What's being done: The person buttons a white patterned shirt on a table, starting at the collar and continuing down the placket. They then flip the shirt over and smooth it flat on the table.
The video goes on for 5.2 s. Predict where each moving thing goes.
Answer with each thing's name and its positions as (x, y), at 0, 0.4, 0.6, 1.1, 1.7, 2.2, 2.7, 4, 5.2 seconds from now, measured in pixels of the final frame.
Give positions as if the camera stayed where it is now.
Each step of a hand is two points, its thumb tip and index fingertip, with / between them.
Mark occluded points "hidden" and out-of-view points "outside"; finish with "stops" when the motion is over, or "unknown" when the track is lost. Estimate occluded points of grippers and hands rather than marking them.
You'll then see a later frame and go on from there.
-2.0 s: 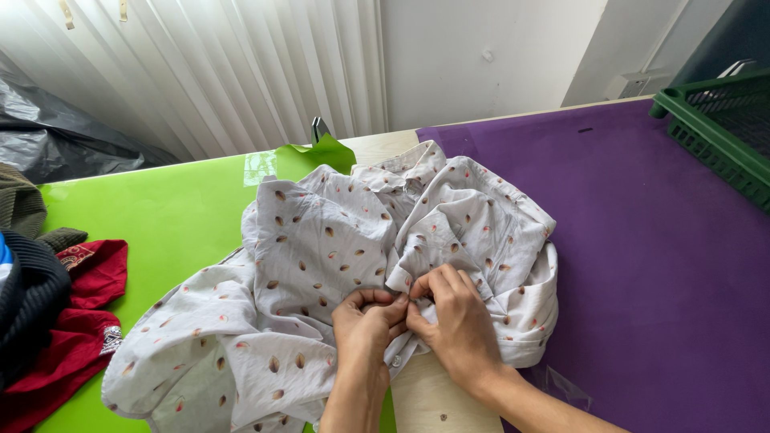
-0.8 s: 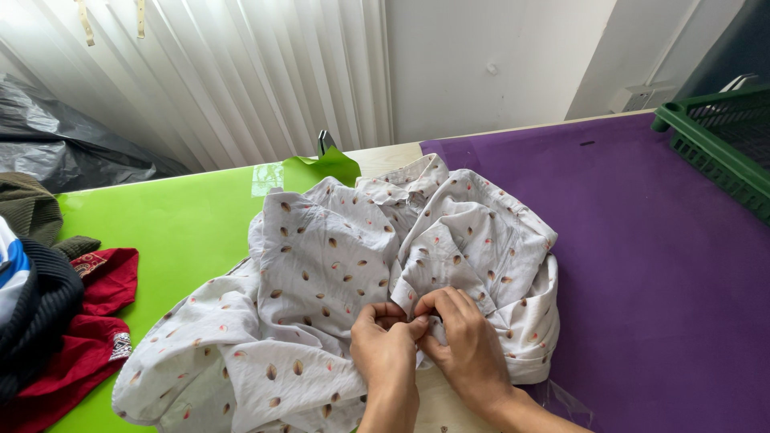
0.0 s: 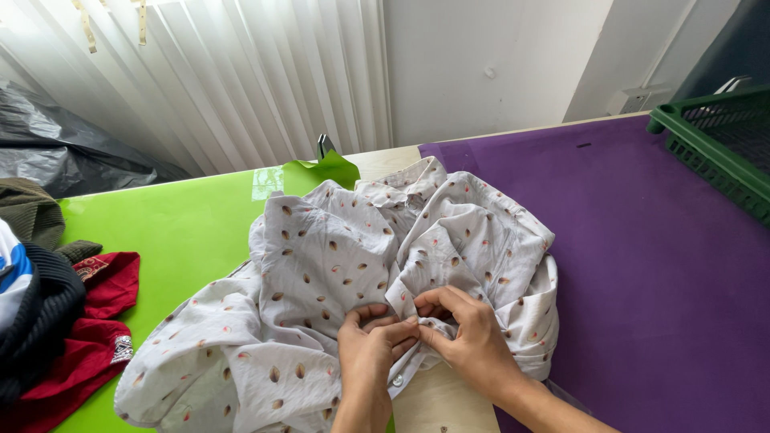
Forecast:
white patterned shirt: (360, 287) (360, 290) (361, 289) (361, 287) (362, 285) (364, 287) (365, 288) (364, 289) (377, 305)
left hand: (408, 317)/(386, 309) (407, 316)/(386, 315) (407, 321)/(392, 315) (409, 321)/(400, 315) (413, 324)/(403, 315) (418, 313)/(405, 315) (414, 316)/(403, 316) (412, 310)/(402, 318) (416, 241)/(403, 253)
right hand: (415, 330)/(419, 308) (416, 332)/(418, 311) (415, 332)/(418, 311) (418, 328)/(419, 312) (422, 328)/(423, 310) (423, 327)/(423, 309) (424, 333)/(423, 313) (429, 311)/(424, 309) (430, 282)/(432, 248)

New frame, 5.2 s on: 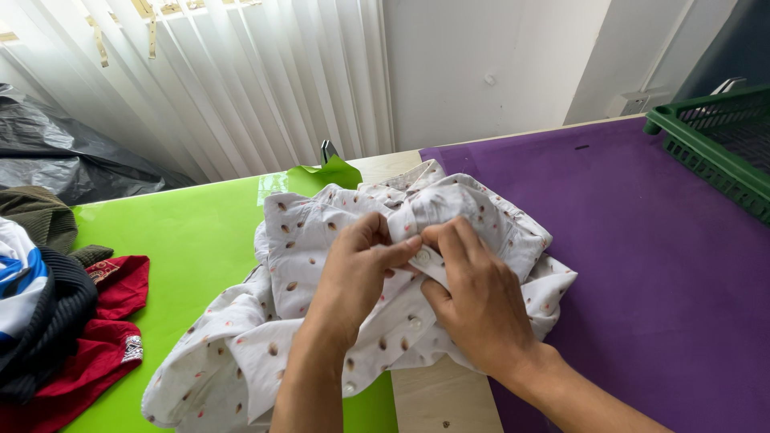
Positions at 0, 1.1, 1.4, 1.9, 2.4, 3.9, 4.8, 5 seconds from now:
white patterned shirt: (379, 301) (354, 282) (349, 287) (348, 287) (378, 284) (358, 272) (361, 277) (364, 276)
left hand: (416, 238)/(404, 250) (461, 281)/(419, 278) (444, 269)/(410, 259) (394, 271)/(399, 253) (362, 217)/(365, 211) (411, 292)/(410, 286) (423, 315)/(415, 309) (425, 317)/(415, 311)
right hand: (430, 278)/(432, 244) (443, 252)/(450, 248) (454, 241)/(451, 242) (458, 261)/(448, 255) (475, 214)/(462, 238) (434, 307)/(426, 294) (430, 320)/(425, 313) (429, 320)/(426, 311)

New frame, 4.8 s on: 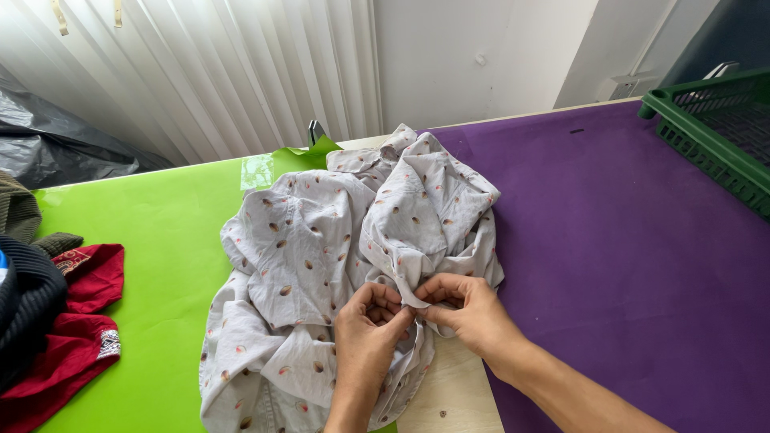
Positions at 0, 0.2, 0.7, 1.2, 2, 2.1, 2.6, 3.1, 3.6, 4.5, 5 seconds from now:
left hand: (412, 307)/(404, 301) (413, 309)/(404, 303) (413, 314)/(401, 302) (410, 308)/(398, 301) (415, 315)/(404, 307) (416, 316)/(405, 308) (414, 317)/(408, 306) (407, 313)/(407, 302) (410, 309)/(403, 304) (406, 267)/(389, 255) (400, 260)/(395, 254)
right hand: (419, 312)/(414, 305) (418, 312)/(414, 302) (422, 307)/(418, 297) (421, 310)/(417, 293) (419, 317)/(419, 299) (421, 319)/(420, 301) (420, 320)/(419, 304) (418, 316)/(419, 300) (419, 307)/(419, 293) (432, 248)/(430, 243) (419, 267)/(429, 237)

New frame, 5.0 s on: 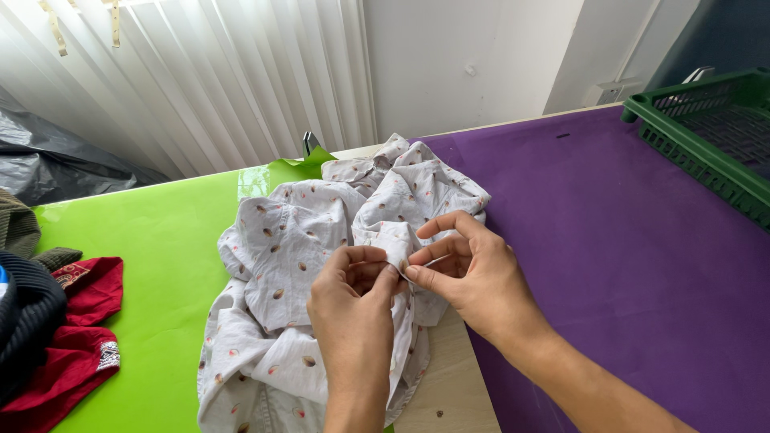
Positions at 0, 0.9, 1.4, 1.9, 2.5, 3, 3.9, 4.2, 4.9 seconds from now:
left hand: (393, 262)/(388, 256) (402, 258)/(385, 254) (389, 250)/(389, 269) (405, 244)/(406, 259) (401, 254)/(397, 268) (398, 254)/(396, 275) (401, 248)/(390, 262) (403, 248)/(394, 264) (407, 240)/(401, 254)
right hand: (412, 268)/(421, 238) (409, 267)/(421, 248) (409, 260)/(420, 248) (416, 260)/(433, 250) (423, 268)/(426, 265) (415, 269)/(413, 269) (421, 270)/(423, 265) (421, 270)/(420, 262) (422, 257)/(420, 257)

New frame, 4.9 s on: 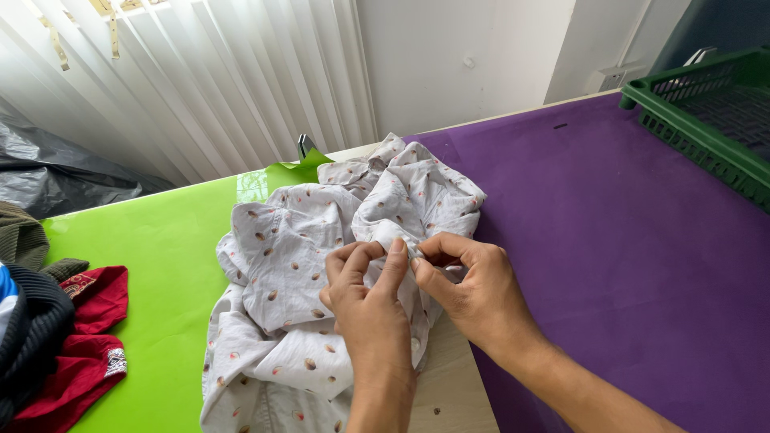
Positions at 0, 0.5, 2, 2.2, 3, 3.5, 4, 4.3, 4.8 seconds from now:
left hand: (403, 246)/(398, 260) (393, 241)/(400, 270) (397, 242)/(421, 257) (392, 246)/(417, 257) (416, 236)/(422, 262) (401, 250)/(401, 273) (388, 264)/(379, 280) (392, 260)/(378, 286) (398, 252)/(382, 278)
right hand: (419, 262)/(418, 262) (412, 266)/(411, 264) (418, 275)/(422, 273) (414, 284)/(422, 275) (431, 261)/(420, 260) (414, 282)/(401, 273) (410, 289)/(392, 286) (415, 287)/(396, 285) (423, 281)/(398, 280)

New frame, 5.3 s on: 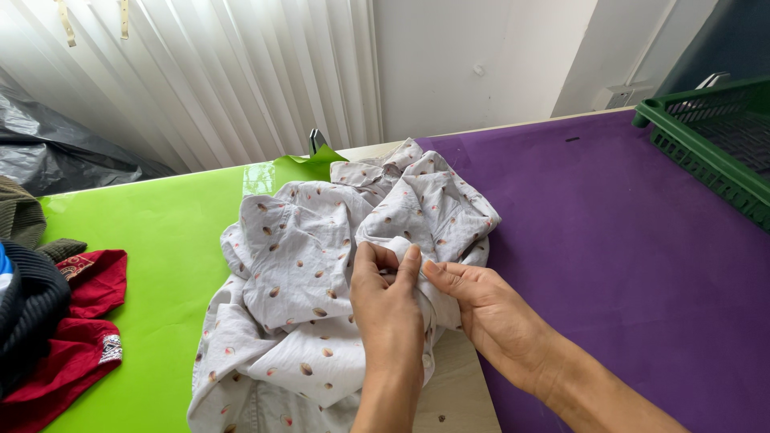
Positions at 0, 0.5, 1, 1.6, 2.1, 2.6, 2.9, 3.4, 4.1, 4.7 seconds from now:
left hand: (413, 245)/(402, 271) (410, 248)/(399, 274) (420, 246)/(406, 275) (411, 252)/(400, 280) (409, 246)/(397, 274) (403, 254)/(410, 288) (408, 253)/(413, 276) (440, 258)/(426, 286) (437, 264)/(432, 292) (434, 264)/(429, 281)
right hand: (434, 260)/(403, 281) (433, 269)/(400, 278) (429, 268)/(408, 279) (426, 277)/(409, 280) (428, 270)/(409, 278) (421, 265)/(417, 273) (432, 261)/(413, 275) (445, 254)/(418, 267) (446, 252)/(441, 265) (429, 262)/(434, 259)

